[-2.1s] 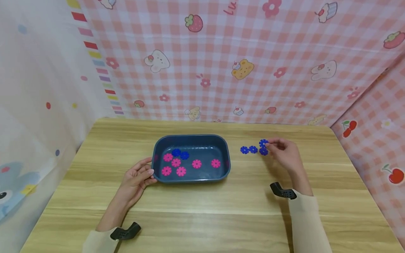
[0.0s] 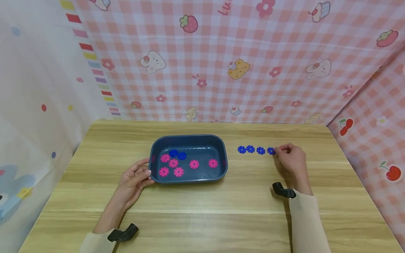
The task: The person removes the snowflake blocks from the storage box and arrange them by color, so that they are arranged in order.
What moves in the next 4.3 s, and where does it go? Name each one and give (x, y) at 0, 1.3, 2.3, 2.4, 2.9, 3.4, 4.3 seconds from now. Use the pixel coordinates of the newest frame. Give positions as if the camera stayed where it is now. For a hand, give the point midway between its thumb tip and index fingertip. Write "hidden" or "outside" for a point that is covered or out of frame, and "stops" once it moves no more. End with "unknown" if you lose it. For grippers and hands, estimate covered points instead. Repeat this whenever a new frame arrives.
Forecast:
right hand: (272, 148) (246, 142) (228, 143) (226, 144) (214, 145) (197, 144) (182, 150)

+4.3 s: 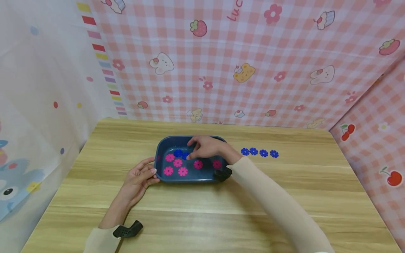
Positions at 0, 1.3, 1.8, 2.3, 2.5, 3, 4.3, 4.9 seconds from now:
blue snowflake block: (185, 156) (187, 158) (189, 159) (192, 156) (194, 155) (205, 157) (254, 145) (272, 144)
right hand: (187, 150) (188, 157) (190, 156) (194, 152) (197, 152) (208, 154) (255, 145) (273, 143)

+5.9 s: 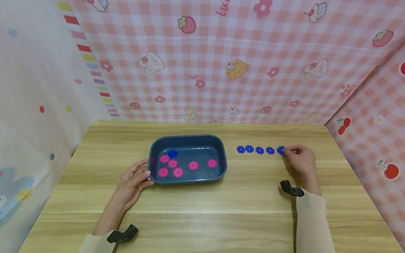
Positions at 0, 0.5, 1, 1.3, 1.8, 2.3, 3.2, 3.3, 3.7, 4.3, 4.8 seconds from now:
right hand: (281, 149) (281, 150) (282, 144) (274, 141) (261, 138) (247, 137) (222, 140) (219, 140) (205, 141) (190, 140) (181, 146)

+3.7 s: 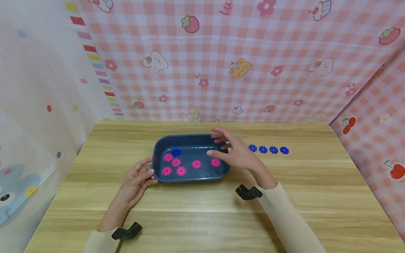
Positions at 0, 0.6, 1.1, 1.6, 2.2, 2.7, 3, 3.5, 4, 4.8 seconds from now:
blue snowflake block: (176, 153) (176, 153) (176, 153) (176, 153) (177, 155) (179, 158) (180, 158) (183, 158) (185, 155) (196, 156)
right hand: (208, 140) (194, 139) (184, 145) (180, 149) (179, 154) (181, 156) (180, 156) (184, 156) (188, 154) (199, 154)

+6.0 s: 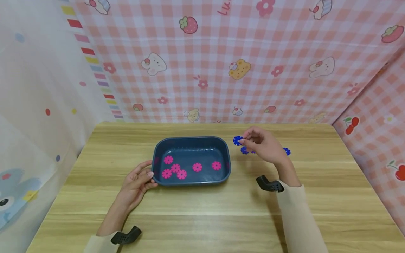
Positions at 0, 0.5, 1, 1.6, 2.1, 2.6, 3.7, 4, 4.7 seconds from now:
blue snowflake block: (238, 141) (255, 136) (271, 137) (293, 143) (297, 150) (297, 151) hidden hidden (297, 152)
right hand: (238, 140) (255, 136) (271, 137) (291, 143) (295, 148) (295, 151) (275, 142) (265, 142) (239, 148)

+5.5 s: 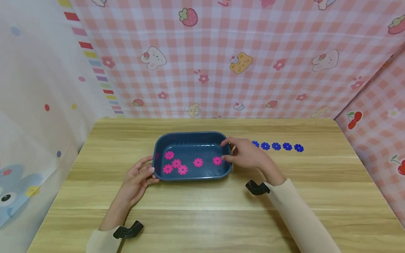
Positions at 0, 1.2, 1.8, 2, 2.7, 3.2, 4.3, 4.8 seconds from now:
pink snowflake block: (217, 161) (217, 160) (216, 157) (219, 147) (236, 139) (251, 142) (248, 156) (247, 156)
right hand: (220, 151) (216, 159) (215, 153) (220, 146) (236, 137) (250, 139) (249, 155) (250, 154)

